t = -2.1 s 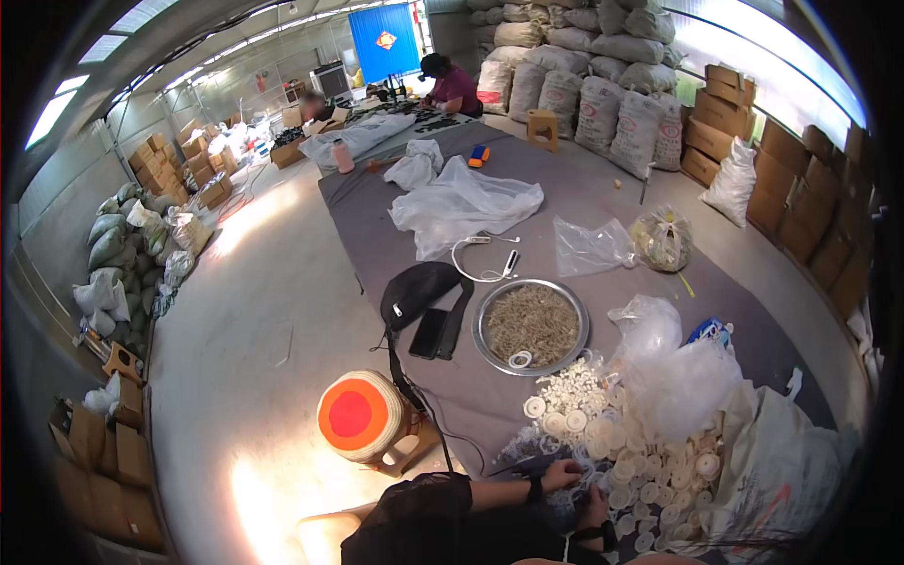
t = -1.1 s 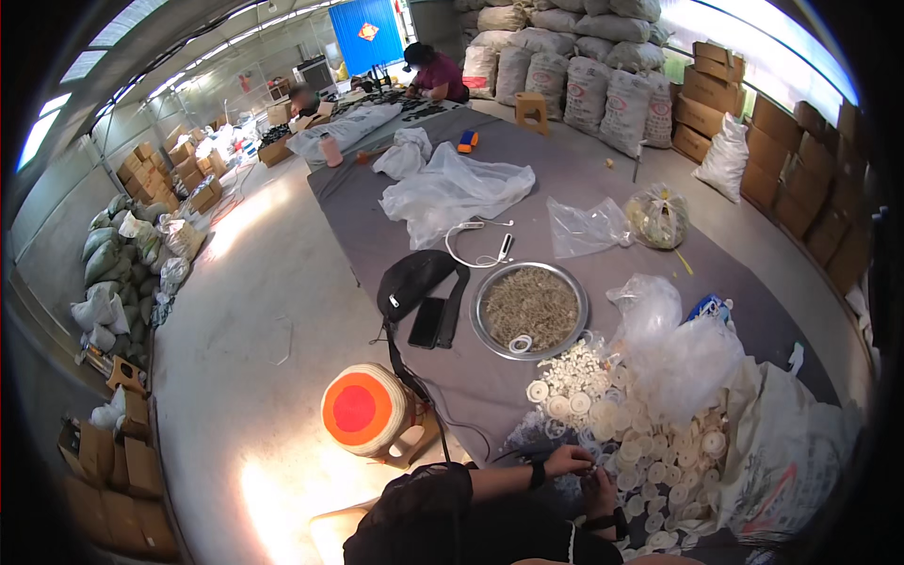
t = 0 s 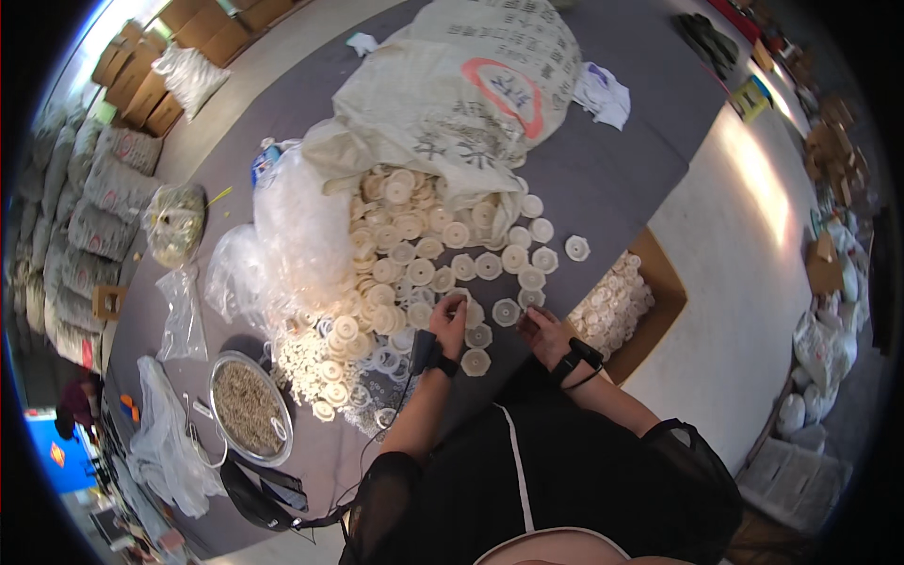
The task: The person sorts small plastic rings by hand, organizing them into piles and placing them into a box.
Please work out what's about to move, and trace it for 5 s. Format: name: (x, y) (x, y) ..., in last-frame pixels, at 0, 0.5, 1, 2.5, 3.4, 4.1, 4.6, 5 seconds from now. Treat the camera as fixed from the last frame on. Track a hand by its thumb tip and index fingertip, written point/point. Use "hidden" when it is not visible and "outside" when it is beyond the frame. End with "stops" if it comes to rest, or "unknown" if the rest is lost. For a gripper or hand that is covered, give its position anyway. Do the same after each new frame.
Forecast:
cream plastic disc: (442, 280) (467, 265) (451, 320) (417, 365) (424, 373) (417, 400) stops
left hand: (463, 302)/(462, 296) (482, 284)/(478, 269) (443, 333)/(438, 318) (416, 382)/(408, 371) (391, 391)/(386, 392) (398, 403)/(397, 399) (397, 406)/(395, 400) (410, 417)/(392, 394)
right hand: (531, 310)/(530, 307) (536, 318)/(532, 314) (460, 330)/(454, 323) (420, 371)/(411, 362) (427, 377)/(426, 368) (424, 397)/(408, 392) (421, 399)/(407, 394) (424, 390)/(409, 386)

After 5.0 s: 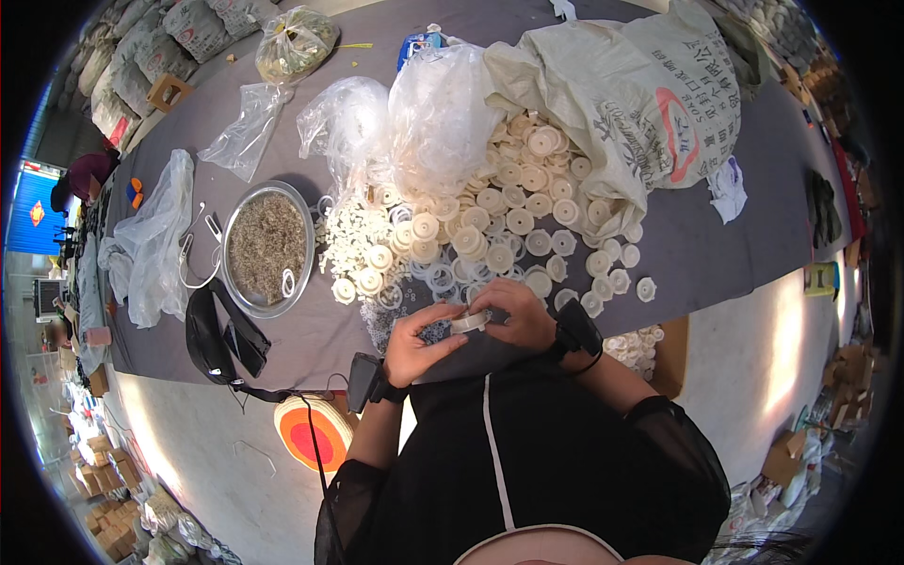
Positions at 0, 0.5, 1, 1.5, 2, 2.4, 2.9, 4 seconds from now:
cream plastic disc: (470, 322) (470, 323) (435, 276) (384, 255) stops
left hand: (462, 340)/(460, 311) (462, 338)/(461, 320) (431, 290)/(430, 279) (420, 300)/(412, 288) (417, 304)/(414, 294) (414, 293)/(412, 285) (415, 300)/(415, 297) (384, 311)/(387, 306)
right hand: (487, 324)/(480, 312) (484, 326)/(481, 315) (482, 301)/(483, 287) (480, 320)/(481, 312) (478, 321)/(478, 314) (477, 320)/(477, 313) (449, 316)/(446, 306) (420, 282)/(420, 276)

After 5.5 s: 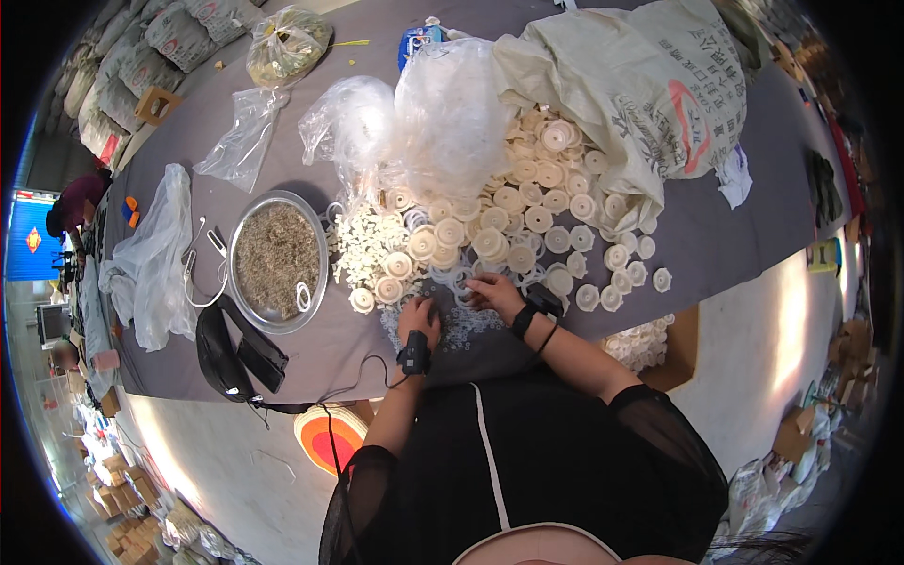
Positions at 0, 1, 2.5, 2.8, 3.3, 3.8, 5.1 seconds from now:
cream plastic disc: (559, 282) (559, 282) (556, 268) (554, 275) (543, 271) (515, 277) (481, 298)
left hand: (433, 312)/(432, 299) (469, 304)/(468, 293) (571, 275)/(569, 253) (567, 275)/(567, 260) (554, 270)/(548, 260) (520, 280)/(514, 268) (493, 300)/(489, 287)
right hand: (469, 284)/(468, 287) (484, 294)/(478, 290) (590, 288)/(585, 282) (580, 287)/(576, 281) (562, 289)/(565, 276) (539, 288)/(540, 276) (508, 288)/(504, 297)

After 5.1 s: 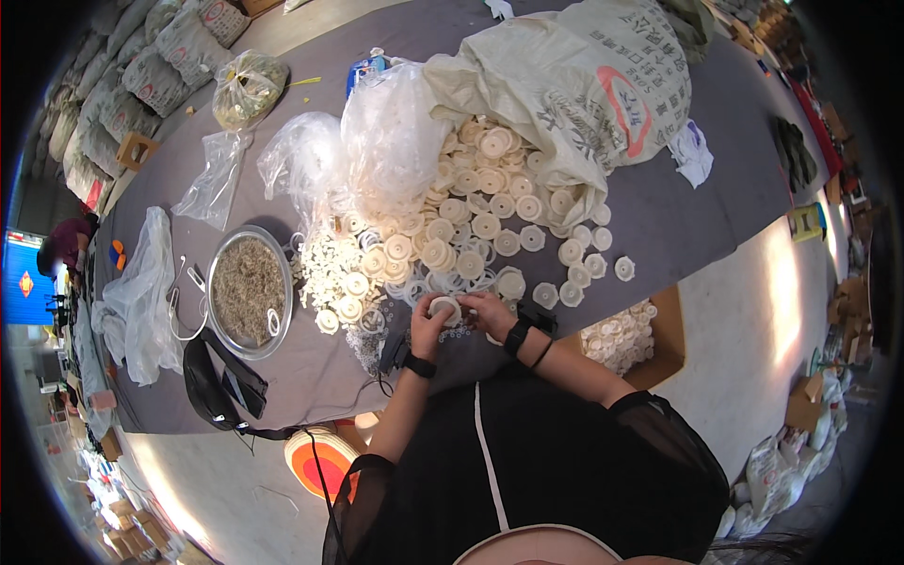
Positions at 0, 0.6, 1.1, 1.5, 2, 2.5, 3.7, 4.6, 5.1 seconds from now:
right hand: (461, 295)/(459, 304) (467, 296)/(454, 296) (465, 286)/(463, 298) (466, 284)/(458, 284) (469, 280)/(457, 278) (461, 285)/(459, 287) (465, 300)/(456, 301) (459, 313)/(454, 309) (455, 311)/(453, 305)

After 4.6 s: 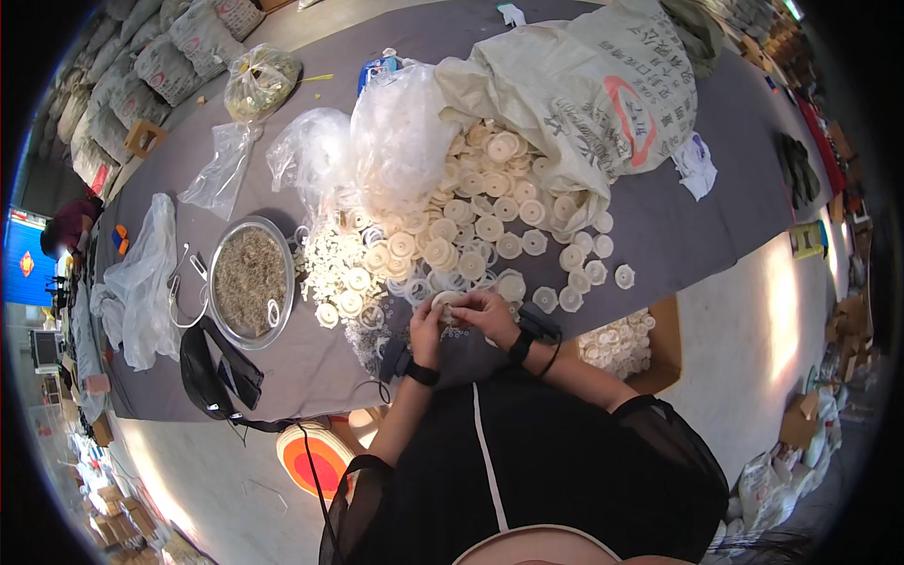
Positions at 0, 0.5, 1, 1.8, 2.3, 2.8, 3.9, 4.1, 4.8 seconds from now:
cream plastic disc: (449, 305) (451, 301) (452, 304) (437, 322) (439, 326) (429, 328) (404, 375) (401, 375) (416, 347)
left hand: (436, 303)/(440, 294) (443, 306)/(442, 291) (445, 310)/(442, 295) (407, 316)/(412, 317) (396, 298)/(395, 295) (409, 302)/(407, 299) (389, 375)/(395, 366) (391, 374)/(398, 365) (393, 350)/(407, 343)
right hand: (458, 308)/(454, 304) (455, 305)/(453, 300) (456, 310)/(456, 293) (438, 322)/(445, 316) (442, 326)/(451, 322) (440, 330)/(441, 318) (409, 378)/(405, 365) (408, 378)/(403, 367) (417, 351)/(419, 336)

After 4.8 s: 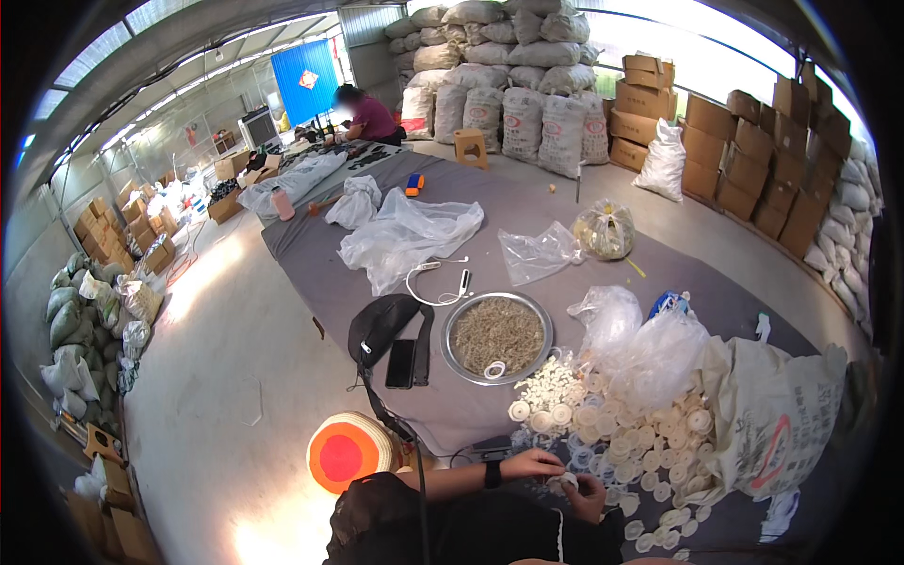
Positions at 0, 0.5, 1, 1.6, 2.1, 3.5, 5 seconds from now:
cream plastic disc: (566, 482) (548, 471) (550, 471) (548, 466) (545, 465) (550, 474) (584, 414)
left hand: (559, 470)/(563, 475) (543, 460)/(547, 465) (547, 456)/(544, 468) (542, 451)/(544, 455) (536, 460)/(538, 456) (552, 467)/(551, 468) (553, 497)/(555, 491)
right hand: (564, 485)/(572, 478) (548, 475)/(557, 470) (546, 473)/(554, 472) (543, 467)/(552, 466) (541, 465)/(548, 465) (558, 477)/(563, 473) (569, 510)/(567, 509)

